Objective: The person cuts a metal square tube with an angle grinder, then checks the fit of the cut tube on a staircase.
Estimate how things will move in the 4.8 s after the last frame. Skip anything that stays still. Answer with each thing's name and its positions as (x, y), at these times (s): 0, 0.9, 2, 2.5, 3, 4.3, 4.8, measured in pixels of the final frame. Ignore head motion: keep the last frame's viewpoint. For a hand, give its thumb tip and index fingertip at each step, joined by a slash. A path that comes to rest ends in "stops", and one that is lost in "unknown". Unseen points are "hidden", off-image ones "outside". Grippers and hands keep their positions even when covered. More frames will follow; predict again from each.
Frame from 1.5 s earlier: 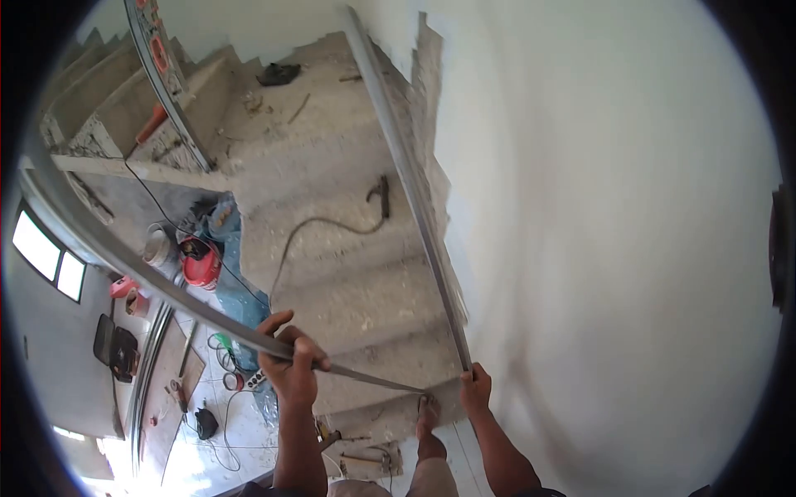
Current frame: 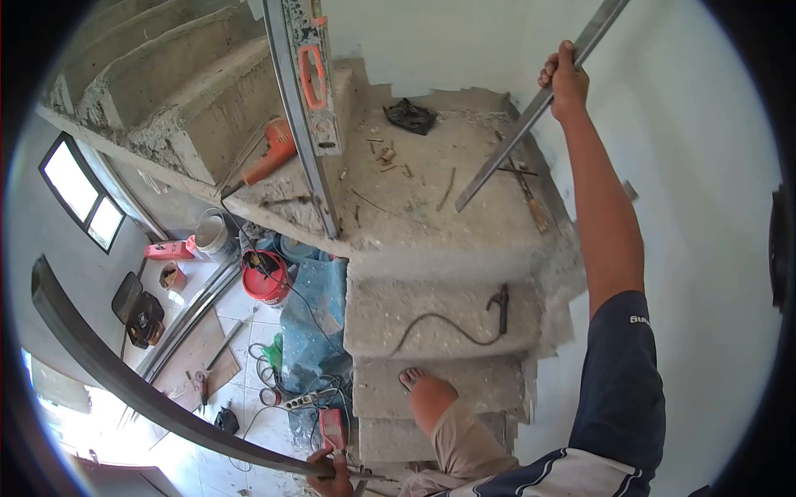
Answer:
grey metal square tube: (155, 404) (375, 311) (403, 343) (366, 393) (360, 398) hidden hidden
grey metal square tube: (537, 107) (534, 103) (489, 162) stops
left hand: (342, 452)/(330, 448) (363, 420)/(354, 414) (366, 441)/(354, 442) (359, 423)/(351, 431) (357, 434)/(351, 441) unknown
right hand: (563, 41)/(551, 61) (536, 90)/(540, 102) (448, 124)/(423, 123) (340, 294)/(332, 276) (328, 324)/(321, 313) unknown

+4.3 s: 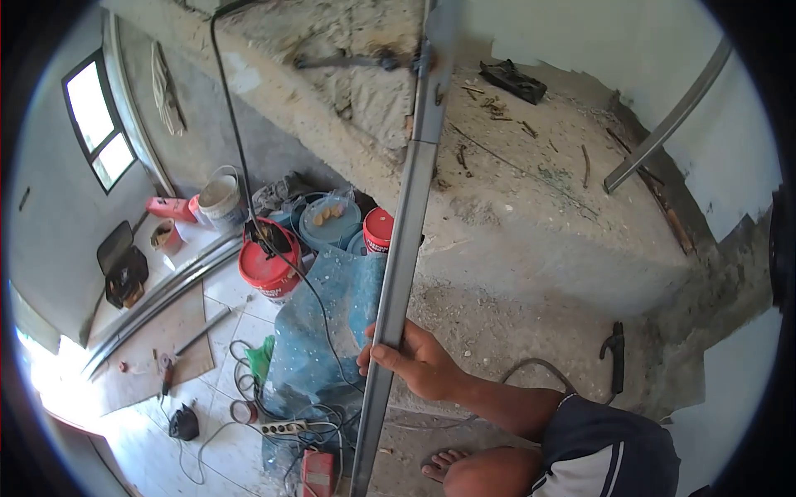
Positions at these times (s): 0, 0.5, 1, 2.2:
grey metal square tube: hidden hidden (383, 323) outside

